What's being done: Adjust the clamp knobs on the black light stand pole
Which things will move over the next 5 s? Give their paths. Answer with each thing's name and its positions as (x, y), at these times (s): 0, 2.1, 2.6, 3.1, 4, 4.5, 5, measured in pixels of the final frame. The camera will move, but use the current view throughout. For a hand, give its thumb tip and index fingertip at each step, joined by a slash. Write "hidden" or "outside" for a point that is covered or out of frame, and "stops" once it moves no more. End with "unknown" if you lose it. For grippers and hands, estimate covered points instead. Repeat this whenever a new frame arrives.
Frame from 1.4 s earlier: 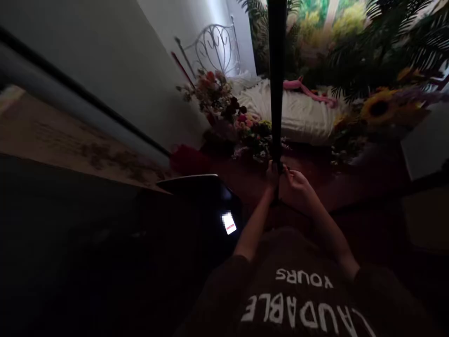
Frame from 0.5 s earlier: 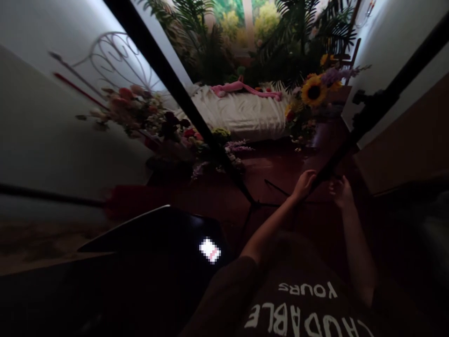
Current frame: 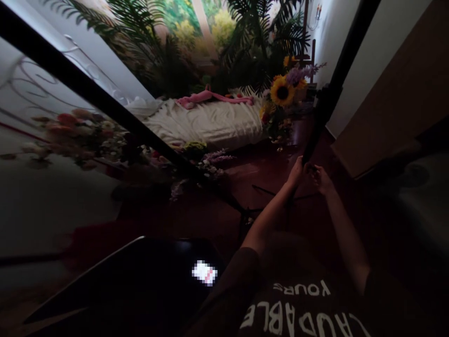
right hand: (313, 165)/(313, 172) (296, 152)/(301, 143) (315, 170)/(318, 162) (313, 172)/(316, 163) (320, 166)/(310, 163) (311, 174)/(314, 165) (313, 170)/(314, 163)

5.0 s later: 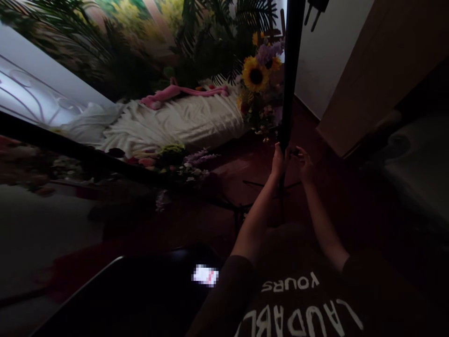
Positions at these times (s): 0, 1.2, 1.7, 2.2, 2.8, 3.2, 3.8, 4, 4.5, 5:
black light stand pole: (114, 163) (114, 163) (111, 160) (101, 159) (71, 158) (42, 147) (69, 148) (68, 149) (80, 152) (80, 152)
black light stand pole: (288, 114) (282, 130) stops
left hand: (289, 147)/(284, 143) (180, 199)/(184, 194) (179, 178)/(180, 177) (182, 178)/(183, 177) (148, 166)/(157, 164) (100, 148)/(122, 145) (96, 147)/(122, 148) (100, 149)/(126, 147) (165, 175)/(145, 168) (270, 163)/(267, 156)
right hand: (295, 155)/(296, 148) (251, 173)/(252, 182) (195, 176)/(195, 182) (203, 182)/(195, 181) (210, 190)/(193, 182) (202, 186)/(198, 176) (197, 175)/(203, 182) (190, 173)/(208, 186) (241, 189)/(246, 194) (302, 163)/(299, 168)

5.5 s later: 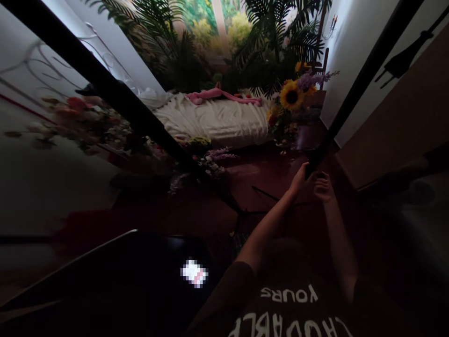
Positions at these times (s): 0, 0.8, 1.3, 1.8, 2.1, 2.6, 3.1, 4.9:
black light stand pole: (333, 131) (332, 133) (331, 133) (331, 133) (331, 131) (335, 122) (326, 137) (322, 153)
right hand: (321, 173)/(319, 173) (316, 177)/(322, 179) (305, 172)/(312, 163) (304, 154)/(306, 159) (308, 141)/(313, 150) (314, 121)/(317, 129) (316, 180)/(320, 174) (298, 186)/(300, 186)

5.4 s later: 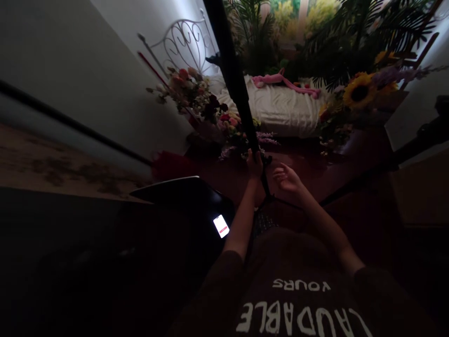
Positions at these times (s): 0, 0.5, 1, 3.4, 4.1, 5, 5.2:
right hand: (279, 166)/(285, 170) (269, 156)/(277, 160) (270, 160)/(276, 159) (271, 165)/(265, 168) (268, 166)/(271, 155) (268, 154)/(272, 162) (274, 159)/(273, 167)

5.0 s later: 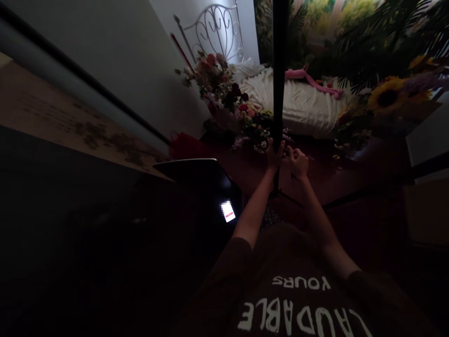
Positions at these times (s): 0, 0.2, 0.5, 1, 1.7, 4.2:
black light stand pole: (407, 175) (407, 175) (407, 175) (407, 175) (425, 159) (427, 158)
right hand: (288, 146)/(289, 156) (293, 153)/(290, 161) (313, 195)/(312, 197) (381, 202)/(374, 207) (385, 190)/(379, 198) (382, 188)/(404, 179)

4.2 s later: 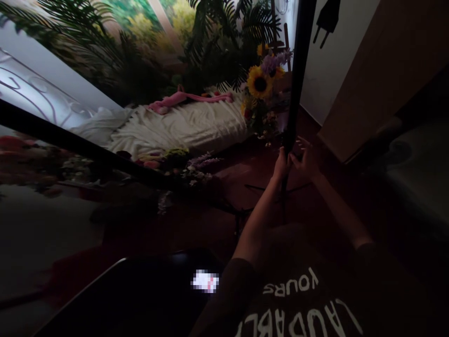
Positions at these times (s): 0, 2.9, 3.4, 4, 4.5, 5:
black light stand pole: (119, 161) (118, 163) (102, 166) (91, 163) (88, 156) (87, 149)
black light stand pole: (292, 117) (290, 137) stops
left hand: (292, 152)/(288, 146) (187, 181)/(188, 182) (186, 183)/(188, 181) unknown
right hand: (290, 154)/(296, 138) (202, 178)/(211, 181) (203, 185)/(203, 180) (158, 190)/(175, 186) (129, 172)/(140, 169) (111, 157)/(115, 156)

